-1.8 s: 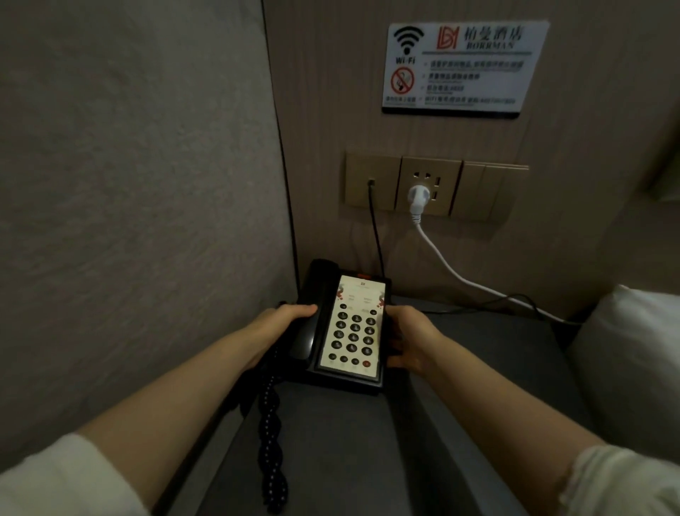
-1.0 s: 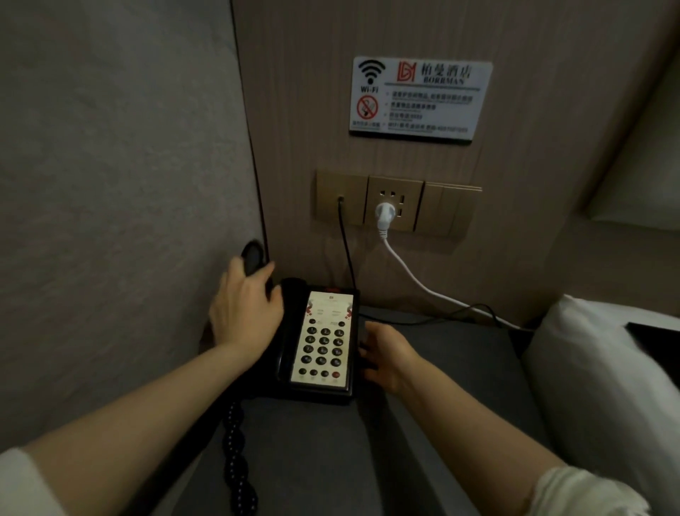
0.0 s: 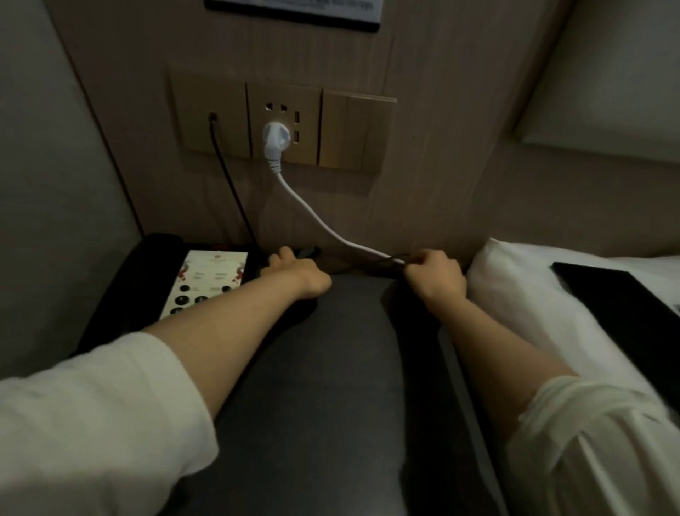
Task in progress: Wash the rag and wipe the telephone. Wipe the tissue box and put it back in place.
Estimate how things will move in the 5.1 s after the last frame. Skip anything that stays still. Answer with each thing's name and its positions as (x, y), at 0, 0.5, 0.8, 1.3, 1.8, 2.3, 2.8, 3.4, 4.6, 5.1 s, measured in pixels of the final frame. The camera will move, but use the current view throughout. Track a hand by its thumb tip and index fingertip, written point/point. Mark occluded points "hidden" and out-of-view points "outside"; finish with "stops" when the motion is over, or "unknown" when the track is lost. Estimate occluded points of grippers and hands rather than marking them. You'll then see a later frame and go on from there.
dark gray and purple rag: (301, 293) (308, 322) (410, 226) hidden hidden hidden hidden hidden hidden hidden
left hand: (317, 279)/(304, 267) (304, 260)/(332, 206) outside unknown
right hand: (409, 268)/(405, 270) (390, 265)/(385, 253) (468, 161)/(414, 208) unknown

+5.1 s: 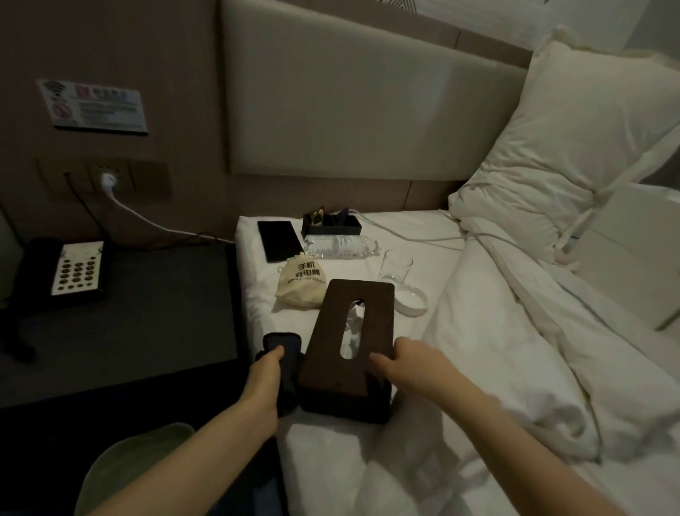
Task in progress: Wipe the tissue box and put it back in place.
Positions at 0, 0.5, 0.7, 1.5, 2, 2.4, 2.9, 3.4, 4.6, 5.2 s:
dark gray and purple rag: (284, 364) (284, 370) (275, 384) (67, 397) (30, 308) (37, 378) outside outside outside outside
dark brown tissue box: (350, 347) (344, 361) (338, 375) (224, 407) outside (109, 338) (18, 420) (96, 318) (122, 356) (106, 354)
white tissue: (354, 328) (349, 343) (340, 358) (212, 382) outside (87, 290) outside (68, 277) (155, 326) (131, 329)
left hand: (286, 346)/(293, 360) (291, 359)/(293, 367) (282, 375)/(278, 384) (41, 375)/(102, 379) (34, 313)/(27, 279) (69, 404)/(16, 348) outside/(37, 309) (5, 400)/outside outside outside
right hand: (371, 352)/(392, 360) (365, 370)/(379, 367) (357, 397)/(369, 370) (242, 447)/(264, 377) outside/(109, 388) (118, 407)/(182, 304) (49, 512)/(128, 349) (88, 394)/(201, 287) (192, 311)/(202, 304) (184, 304)/(196, 279)

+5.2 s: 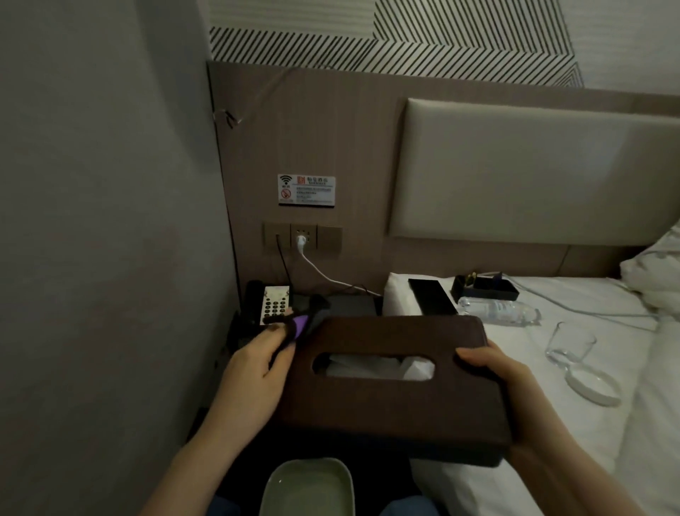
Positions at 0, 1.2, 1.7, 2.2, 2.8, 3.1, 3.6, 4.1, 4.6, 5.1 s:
dark gray and purple rag: (301, 322) (395, 378) (274, 295) (241, 278) (269, 262) (384, 305) (317, 281) (373, 305) (306, 296) (296, 296)
dark brown tissue box: (388, 385) (394, 318) (380, 335) (356, 338) (372, 337) (387, 340) (379, 334) (408, 337) (362, 301) (373, 300)
white tissue: (409, 369) (397, 319) (386, 332) (393, 315) (389, 310) (386, 308) (381, 303) (365, 282) (347, 260) hidden
left hand: (290, 346)/(302, 324) (418, 408)/(422, 384) (284, 306)/(273, 300) (254, 274)/(245, 267) (277, 269)/(272, 252) (402, 327)/(422, 309) (344, 280)/(360, 272) (352, 380)/(403, 291) (351, 347)/(327, 275) (348, 353)/(311, 246)
right hand: (457, 357)/(440, 335) (435, 330)/(482, 321) (426, 352)/(457, 332) (448, 319)/(405, 341) (436, 366)/(403, 365) (431, 354)/(405, 360) (421, 347)/(403, 342) (436, 327)/(411, 330) (420, 346)/(438, 261) (423, 337)/(428, 266)

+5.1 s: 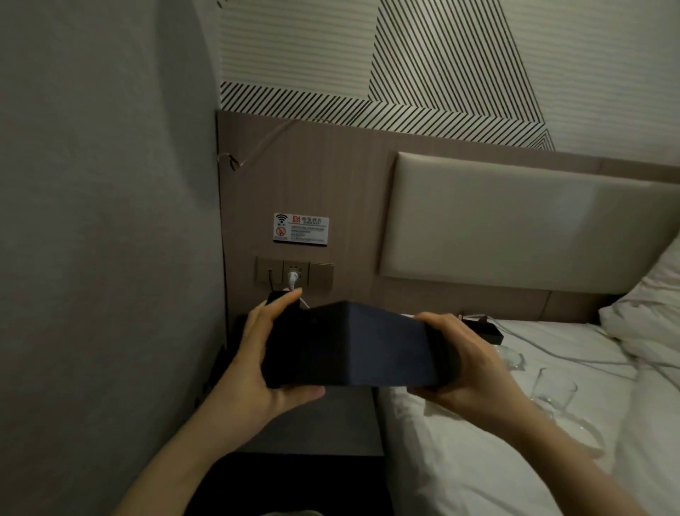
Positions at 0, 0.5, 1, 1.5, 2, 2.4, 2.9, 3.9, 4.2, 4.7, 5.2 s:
dark gray and purple rag: (287, 340) (314, 353) (290, 355) (332, 369) (295, 365) (296, 373) (361, 387) (276, 359) (276, 362) (277, 347) (243, 361)
dark brown tissue box: (359, 346) (366, 365) (347, 359) (349, 369) (338, 362) (358, 366) (377, 370) (351, 360) (347, 371) (348, 375) (373, 387)
left hand: (333, 399)/(303, 293) (314, 394)/(319, 302) (314, 353)/(275, 301) (347, 425)/(369, 323) (299, 400)/(305, 325) (306, 393)/(296, 314) (366, 421)/(357, 309) (279, 330)/(273, 290) (317, 347)/(308, 293) (288, 325)/(292, 292) (215, 331)/(236, 329)
right hand: (406, 383)/(411, 315) (403, 402)/(401, 333) (395, 398)/(397, 325) (382, 416)/(380, 334) (373, 389)/(383, 287) (405, 395)/(412, 312) (379, 394)/(381, 335) (375, 405)/(377, 326) (370, 409)/(365, 339) (370, 415)/(369, 342) (389, 392)/(418, 335)

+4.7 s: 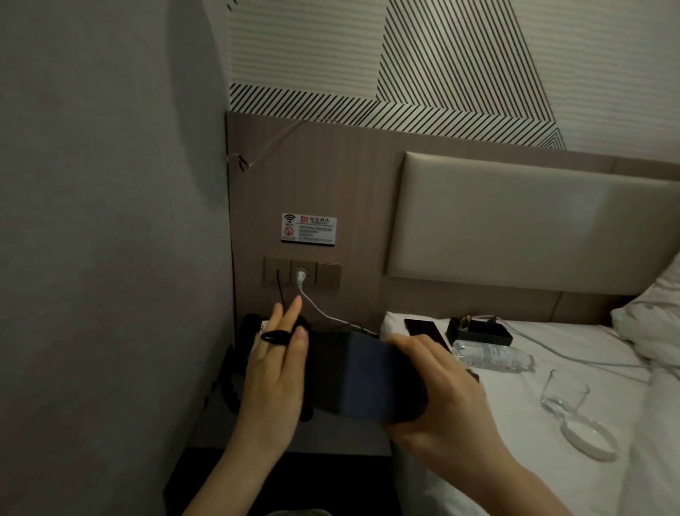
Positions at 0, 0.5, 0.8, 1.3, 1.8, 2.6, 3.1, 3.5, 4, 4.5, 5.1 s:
dark gray and purple rag: (289, 346) (255, 359) (346, 326) (335, 341) (379, 373) (263, 356) (336, 407) (360, 436) (300, 350) (322, 401) (347, 347)
dark brown tissue box: (359, 375) (384, 386) (369, 394) (364, 410) (385, 359) (392, 377) (413, 350) (421, 318) (370, 365) (419, 385) (408, 400)
white tissue: hidden hidden hidden hidden hidden hidden hidden hidden (356, 333) (428, 364) (410, 382)
left hand: (300, 324)/(304, 291) (228, 330)/(247, 328) (358, 326)/(351, 268) (355, 336)/(348, 290) (424, 442)/(436, 374) (237, 331)/(261, 331) (358, 364)/(332, 337) (363, 359)/(365, 354) (339, 409)/(344, 357) (320, 419)/(330, 345) (363, 347)/(368, 323)
right hand: (382, 414)/(381, 342) (400, 392)/(429, 335) (381, 386)/(388, 361) (371, 395)/(393, 372) (423, 347)/(429, 348) (439, 355)/(421, 371) (456, 345)/(439, 360) (455, 321)/(451, 315) (432, 339)/(376, 373) (450, 381)/(427, 370) (430, 392)/(414, 393)

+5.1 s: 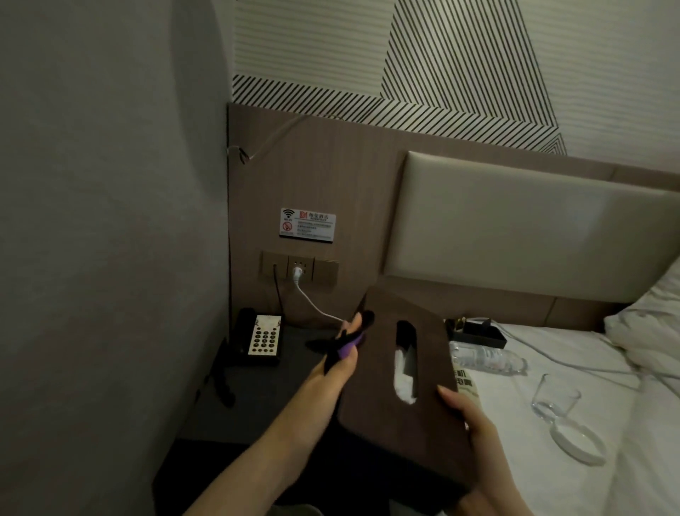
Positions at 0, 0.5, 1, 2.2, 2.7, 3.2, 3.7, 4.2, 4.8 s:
dark gray and purple rag: (342, 344) (301, 397) (296, 366) (332, 390) (333, 389) (333, 390) (331, 392) (294, 364) (340, 388)
dark brown tissue box: (402, 399) (368, 411) (342, 355) (358, 364) (355, 364) (353, 363) (355, 365) (355, 349) (355, 349)
white tissue: (404, 381) (369, 409) (341, 372) (362, 385) (365, 376) (361, 374) (364, 374) (359, 371) hidden
left hand: (358, 344)/(363, 321) (338, 398)/(349, 417) (328, 374)/(326, 377) (346, 385)/(336, 386) (346, 385)/(334, 386) (345, 385)/(332, 386) (341, 383)/(333, 398) (285, 357)/(278, 373) (323, 366)/(329, 366)
right hand: (423, 392)/(408, 392) (386, 415)/(370, 417) (364, 375)/(380, 374) (362, 380)/(366, 385) (380, 378)/(379, 385) (367, 377)/(368, 381) (375, 381)/(376, 379) (377, 390)/(382, 378) (357, 373)/(346, 376)

